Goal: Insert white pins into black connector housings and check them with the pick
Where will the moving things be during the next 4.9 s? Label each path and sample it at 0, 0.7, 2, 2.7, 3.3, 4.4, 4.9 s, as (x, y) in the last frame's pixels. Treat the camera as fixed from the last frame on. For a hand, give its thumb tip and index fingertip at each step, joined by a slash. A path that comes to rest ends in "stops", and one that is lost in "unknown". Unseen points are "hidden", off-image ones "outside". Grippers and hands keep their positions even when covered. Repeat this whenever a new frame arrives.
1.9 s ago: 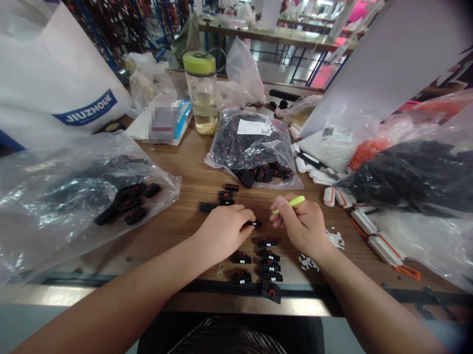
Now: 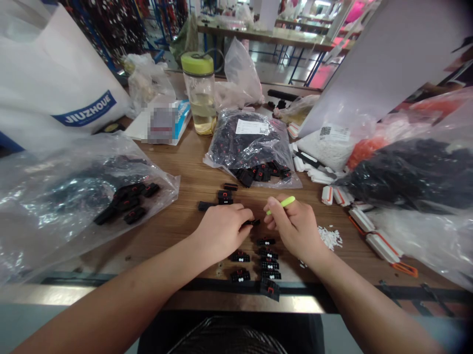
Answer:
lime-green handled pick: (281, 205) (290, 204) (287, 200) (283, 204) (284, 205) (281, 207) (305, 198)
black connector housing: (265, 241) (265, 241) (250, 218) (249, 219) (249, 219) (248, 219) hidden
left hand: (249, 226)/(250, 225) (245, 224)/(246, 224) (245, 222)/(246, 222) (245, 222)/(244, 222) (244, 222)/(247, 221) (240, 220)/(241, 220) (262, 253)/(267, 253)
right hand: (270, 201)/(266, 215) (279, 197)/(272, 210) (276, 194)/(270, 207) (272, 198)/(266, 210) (273, 199)/(266, 210) (271, 201)/(265, 212) (298, 189)/(284, 202)

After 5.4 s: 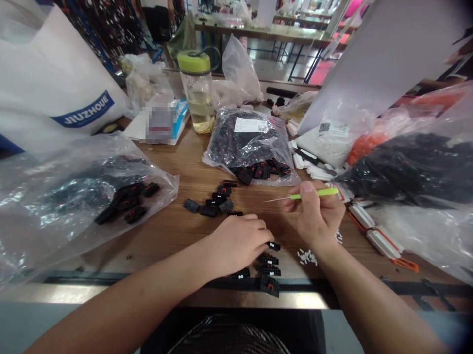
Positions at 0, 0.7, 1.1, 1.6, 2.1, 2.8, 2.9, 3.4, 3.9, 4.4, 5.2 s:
lime-green handled pick: (312, 194) (283, 201) (282, 199) (277, 199) (281, 202) (282, 204) (280, 204) (280, 204) (276, 207) (289, 198) (298, 195)
black connector housing: (271, 245) (247, 215) (246, 215) (247, 215) (247, 215) (247, 215) (246, 215) (247, 215) (247, 215) (240, 213) (221, 208)
black connector housing: (239, 254) (239, 254) (239, 254) (239, 254) (239, 254) (239, 254) (239, 254) (239, 254) (239, 254) (239, 254) (238, 243)
left hand: (266, 243)/(269, 244) (240, 218)/(240, 219) (239, 218)/(240, 219) (240, 218)/(241, 219) (240, 218)/(240, 220) (240, 218)/(241, 220) (240, 218)/(241, 220) (240, 218)/(241, 220) (240, 219)/(241, 220) (232, 215)/(234, 216) (238, 242)/(246, 240)
right hand: (306, 183)/(289, 195) (271, 194)/(265, 207) (271, 193)/(264, 205) (265, 197)/(262, 208) (268, 197)/(262, 208) (270, 196)/(263, 208) (269, 197)/(262, 208) (268, 198)/(262, 209) (264, 203)/(260, 213) (277, 192)/(268, 204) (288, 187)/(277, 198)

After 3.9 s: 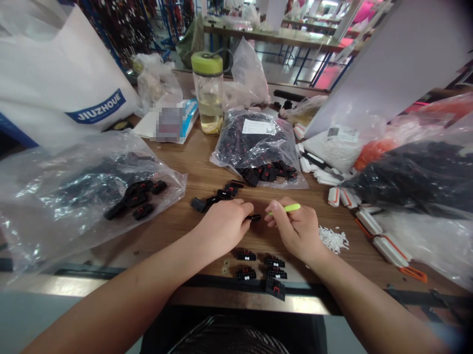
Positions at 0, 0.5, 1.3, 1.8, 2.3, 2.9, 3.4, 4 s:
lime-green handled pick: (285, 209) (298, 201) (307, 199) (295, 205) (286, 208) (285, 210) (283, 210) (305, 207)
black connector housing: (253, 216) (246, 214) (228, 208) hidden hidden hidden hidden hidden
black connector housing: (245, 255) (245, 255) (244, 244) (247, 218) (248, 219) (247, 218) (247, 218) (239, 218)
left hand: (247, 220)/(248, 221) (239, 216)/(240, 217) (244, 243)/(253, 242) (248, 222)/(250, 218) (248, 222)/(248, 223) (248, 222)/(249, 222) (248, 222)/(248, 222) (240, 222)/(238, 219)
right hand: (273, 205)/(268, 215) (287, 195)/(276, 206) (298, 190)/(286, 200) (281, 198)/(273, 209) (275, 202)/(268, 213) (273, 205)/(266, 215) (272, 205)/(265, 214) (294, 198)/(280, 208)

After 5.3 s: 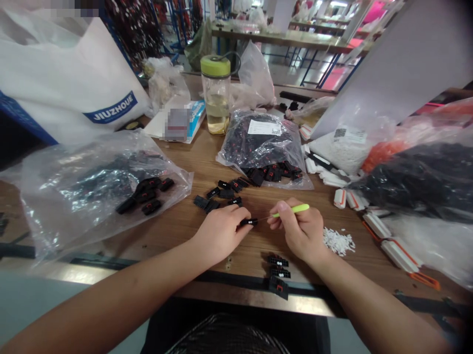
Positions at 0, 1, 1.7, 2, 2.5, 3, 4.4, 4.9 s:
lime-green handled pick: (291, 210) (290, 213) (280, 220) (295, 216) (285, 217) (288, 223) (293, 206) (291, 208)
black connector housing: (279, 261) (279, 261) (279, 261) (279, 261) (279, 261) (279, 261) (253, 220) (253, 220)
right hand: (279, 203)/(271, 216) (276, 207)/(269, 217) (266, 217)/(263, 226) (277, 210)/(268, 219) (272, 211)/(265, 221) (274, 215)/(268, 224) (282, 200)/(275, 213) (280, 201)/(273, 214)

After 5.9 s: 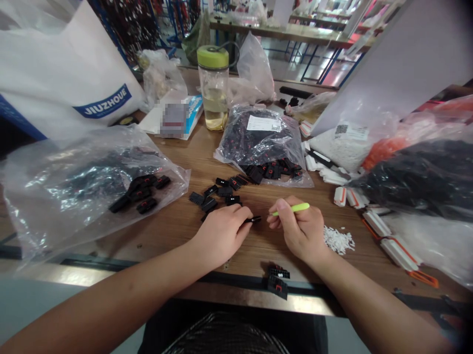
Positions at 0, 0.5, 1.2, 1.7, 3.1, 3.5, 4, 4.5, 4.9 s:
lime-green handled pick: (291, 209) (287, 209) (292, 203) (293, 204) (291, 203) (285, 210) (322, 195) (324, 196) (301, 200)
black connector housing: (252, 219) (253, 220) (254, 218) (253, 219) (253, 218) (254, 219) (244, 216) (235, 213) hidden
black connector housing: (279, 271) (279, 271) (279, 271) (279, 271) (279, 271) (279, 271) (279, 271) (279, 265) (249, 217)
left hand: (248, 223)/(250, 225) (249, 223)/(250, 224) (251, 220)/(252, 224) (249, 221)/(251, 220) (249, 221)/(251, 220) (250, 222)/(254, 223) (248, 229)/(245, 225) (273, 260)/(276, 258) (242, 221)/(243, 222)
right hand: (277, 203)/(270, 214) (273, 203)/(267, 215) (281, 195)/(273, 209) (283, 195)/(273, 209) (280, 195)/(272, 209) (271, 207)/(267, 218) (315, 184)/(298, 197) (317, 185)/(298, 197) (291, 191)/(281, 206)

